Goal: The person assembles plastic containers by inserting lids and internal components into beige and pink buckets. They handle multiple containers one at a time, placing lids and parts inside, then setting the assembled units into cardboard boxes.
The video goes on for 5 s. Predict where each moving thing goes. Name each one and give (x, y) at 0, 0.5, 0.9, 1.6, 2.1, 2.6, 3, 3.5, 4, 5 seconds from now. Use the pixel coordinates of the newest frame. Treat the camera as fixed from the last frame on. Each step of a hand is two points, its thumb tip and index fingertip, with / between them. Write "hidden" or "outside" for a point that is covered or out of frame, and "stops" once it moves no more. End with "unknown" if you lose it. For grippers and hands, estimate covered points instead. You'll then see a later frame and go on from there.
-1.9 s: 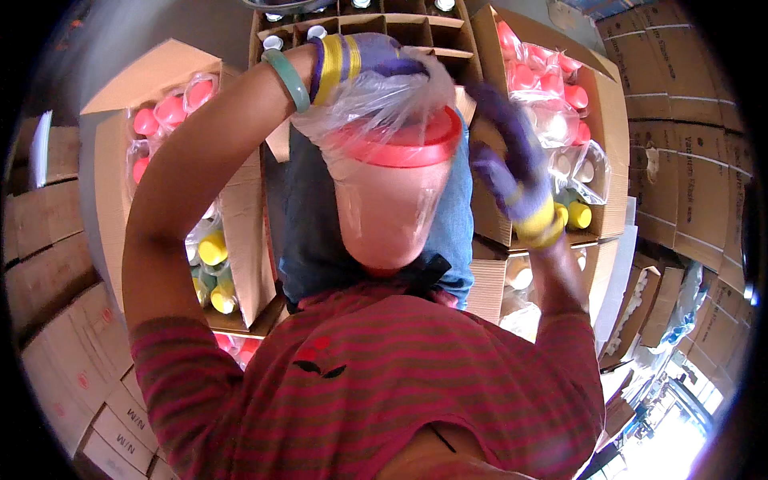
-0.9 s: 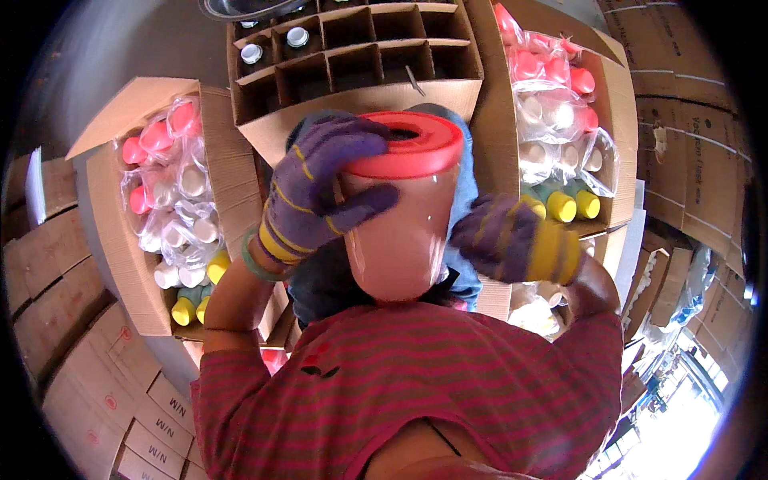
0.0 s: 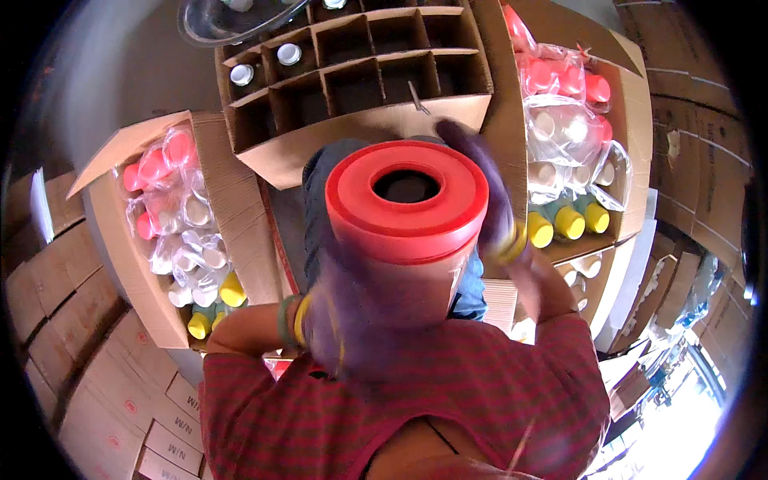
pink plastic thermos body: (414, 282) (413, 290) (412, 241) (412, 241) (412, 241) (412, 241) (412, 241) (412, 241) (412, 241) (418, 256)
red round lid with black center: (407, 196) (401, 198) (382, 73) (343, 30) (352, 54) (344, 28) (356, 32) (370, 59) (373, 44) (360, 60)
silver glass thermos liner: outside outside outside outside outside outside outside outside outside (413, 221)
left hand: (388, 304)/(406, 231) (378, 308)/(409, 227) (327, 65)/(327, 34) (325, 39)/(317, 31) (346, 51)/(330, 40) (352, 39)/(328, 22) (354, 34)/(339, 21) (352, 52)/(342, 50) (362, 25)/(346, 16) (359, 169)/(368, 106)
right hand: (472, 159)/(450, 133) (502, 163)/(443, 126) (433, 74)/(428, 36) (352, 49)/(362, 14) (362, 71)/(373, 43) (359, 20)/(354, 51) (353, 36)/(377, 35) (420, 1)/outside outside (464, 243)/(415, 159)

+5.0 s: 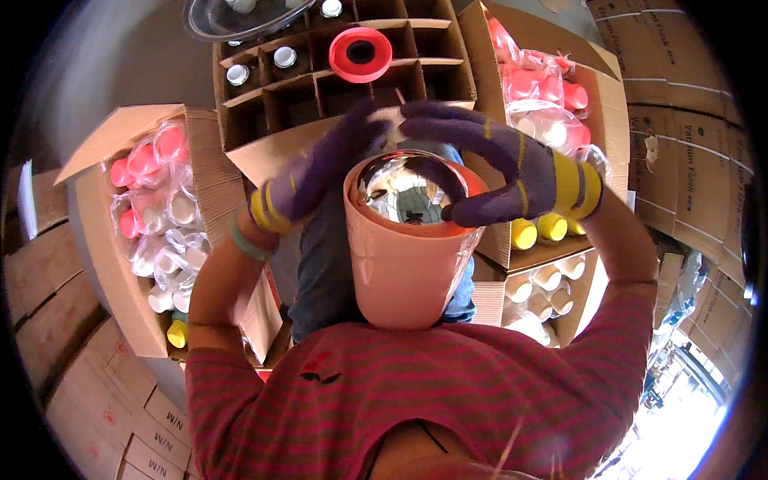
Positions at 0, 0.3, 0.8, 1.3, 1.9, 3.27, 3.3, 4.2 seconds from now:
pink plastic thermos body: (408, 250) (409, 256) (409, 256) (409, 256) (409, 256) (409, 256) (409, 256) (409, 267)
red round lid with black center: (360, 54) (360, 55) (360, 55) (366, 53) (345, 65) (425, 70) (428, 71) (407, 196)
silver glass thermos liner: (410, 192) (396, 192) (403, 176) (399, 190) (389, 202) (408, 217) (408, 217) hidden
left hand: (354, 153)/(364, 98) (372, 62)/(361, 44) (362, 59)/(358, 43) (362, 55)/(350, 27) (331, 73)/(323, 42) (382, 45)/outside (390, 52)/outside (336, 146)/(400, 157)
right hand: (459, 216)/(411, 137) (422, 221)/(425, 171) (434, 217)/(426, 170) (431, 225)/(381, 176) (414, 224)/(387, 184) outside outside (475, 215)/(441, 174)

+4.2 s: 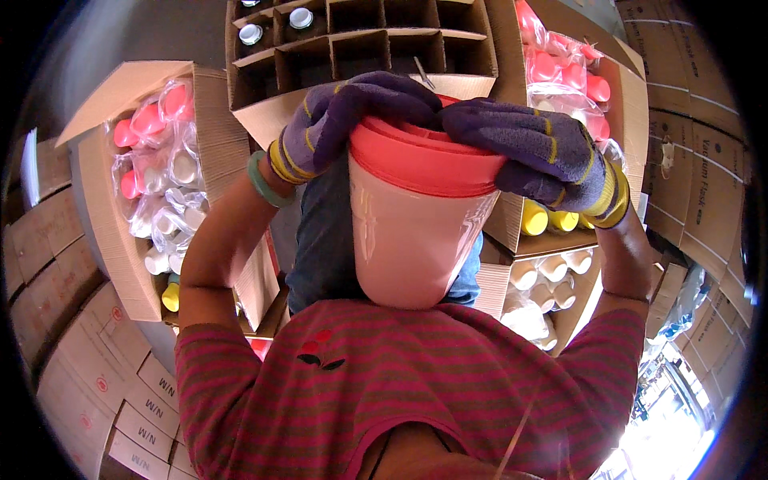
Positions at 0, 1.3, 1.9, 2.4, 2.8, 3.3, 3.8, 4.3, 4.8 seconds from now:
pink plastic thermos body: (416, 238) (392, 236) (388, 243) (377, 240) (404, 263) (417, 245) (387, 264) (383, 275) (401, 275)
red round lid with black center: (426, 146) (416, 144) (411, 150) (407, 150) (435, 168) (425, 166) (419, 169) (423, 199) (421, 189)
left hand: (351, 90)/(420, 112) (352, 111)/(387, 88) (337, 97)/(386, 80) (325, 74)/(383, 84) (332, 177)/(386, 116) (384, 136)/(425, 106) (287, 104)/(311, 78) (368, 274)/(401, 179) (357, 186)/(397, 140)
right hand: (496, 182)/(464, 130) (495, 137)/(445, 107) (502, 125)/(472, 105) (511, 137)/(469, 100) (489, 125)/(438, 102) (502, 168)/(475, 139) (506, 140)/(456, 113) (463, 282)/(446, 183) (511, 281)/(463, 208)

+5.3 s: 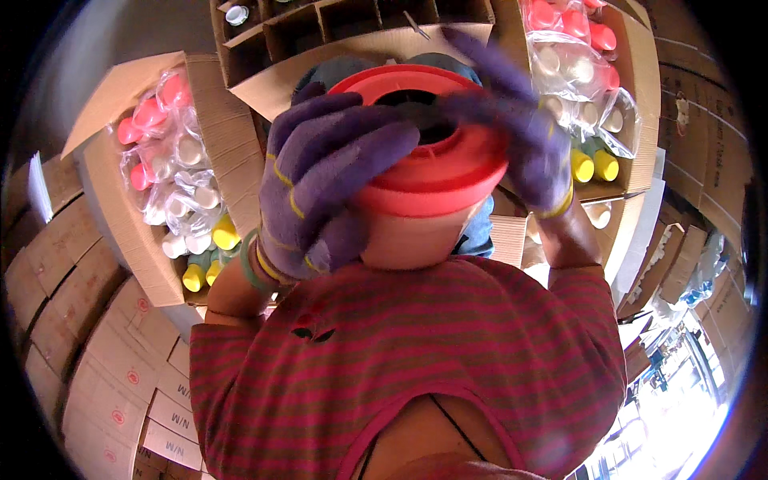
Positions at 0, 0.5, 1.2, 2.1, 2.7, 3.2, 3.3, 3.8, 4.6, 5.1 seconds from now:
pink plastic thermos body: (410, 236) (392, 237) (399, 240) (390, 218) (396, 234) (397, 233) (395, 233) (419, 236) stops
red round lid with black center: (418, 138) (387, 144) (420, 141) (393, 122) (410, 133) (411, 132) (410, 133) (443, 140) (426, 136) (425, 137)
two-pronged metal wrench: (415, 25) (415, 25) (415, 25) (407, 19) (459, 16) (441, 68) (440, 69) (459, 92) (532, 108) (515, 250)
left hand: (362, 213)/(390, 130) (323, 107)/(387, 79) (385, 183)/(411, 149) (300, 142)/(343, 146) (369, 189)/(406, 145) (364, 184)/(362, 114) (375, 195)/(349, 117) (407, 200)/(385, 133) (385, 197)/(405, 143) (318, 92)/(366, 107)
right hand: (513, 163)/(434, 107) (455, 199)/(410, 131) (505, 126)/(428, 101) (397, 28)/(416, 15) outside/(447, 1) (372, 47)/(421, 60) (394, 52)/(439, 62) (441, 110)/(458, 98) (524, 91)/(490, 74) (509, 224)/(507, 197)

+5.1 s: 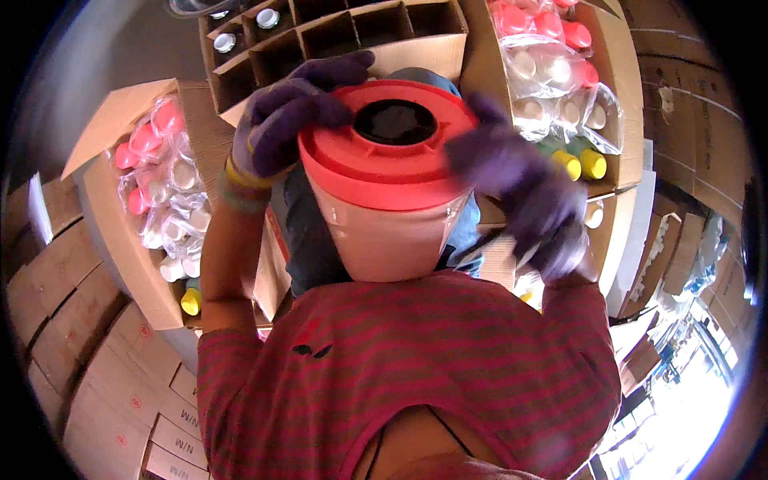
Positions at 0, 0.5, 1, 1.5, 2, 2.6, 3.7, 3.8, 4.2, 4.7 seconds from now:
pink plastic thermos body: (389, 238) (395, 229) (390, 227) (400, 232) (405, 229) hidden hidden hidden hidden (402, 282)
red round lid with black center: (391, 139) (403, 138) (404, 133) (432, 133) (418, 132) hidden (436, 236) (433, 240) (427, 231) (446, 205)
two-pronged metal wrench: (492, 244) (487, 189) (467, 197) (485, 196) (439, 71) hidden (510, 276) (533, 328) (467, 268) (523, 214)
left hand: (291, 104)/(336, 116) (345, 127)/(400, 88) (346, 161)/(362, 152) (374, 179)/(397, 149) (366, 223)/(340, 75) unknown
right hand: (484, 218)/(481, 194) (516, 180)/(492, 158) (517, 178)/(484, 178) (521, 152)/(491, 157) (504, 98)/(490, 88) (461, 180)/(453, 133) (497, 255)/(493, 185) (484, 252)/(479, 187) (434, 222)/(446, 168) (470, 241)/(495, 181)

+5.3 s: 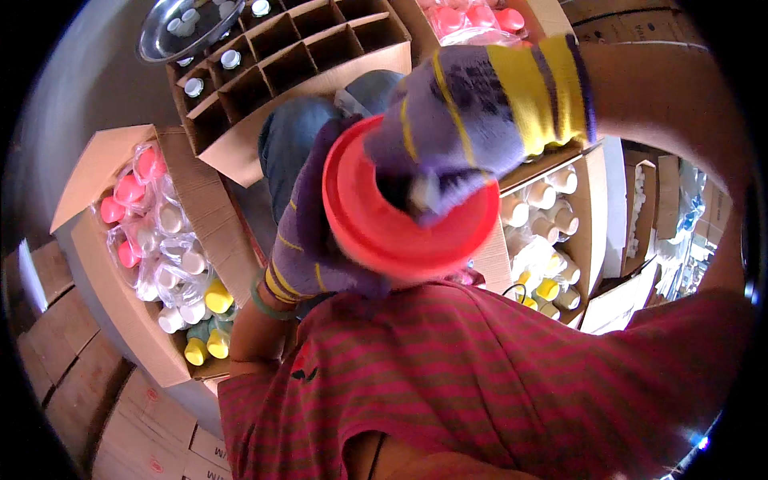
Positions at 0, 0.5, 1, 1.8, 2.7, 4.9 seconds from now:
pink plastic thermos body: (400, 245) (403, 231) (390, 230) (376, 241) (382, 213) (595, 248)
red round lid with black center: (410, 198) (423, 150) (355, 158) (289, 257) (367, 124) hidden
clear plastic bag: (349, 103) hidden hidden (381, 167) (346, 25) (595, 247)
two-pronged metal wrench: (422, 190) (452, 128) (534, 51) hidden hidden hidden
left hand: (382, 299)/(329, 133) (430, 229)/(350, 121) (218, 146)/(223, 100) (308, 206)/(321, 176) (299, 40)/(289, 17) (549, 160)/(546, 145)
right hand: (394, 179)/(406, 139) (406, 106)/(424, 96) (538, 36)/(527, 40) (360, 107)/(352, 71) (401, 47)/(399, 18) (604, 274)/(599, 274)

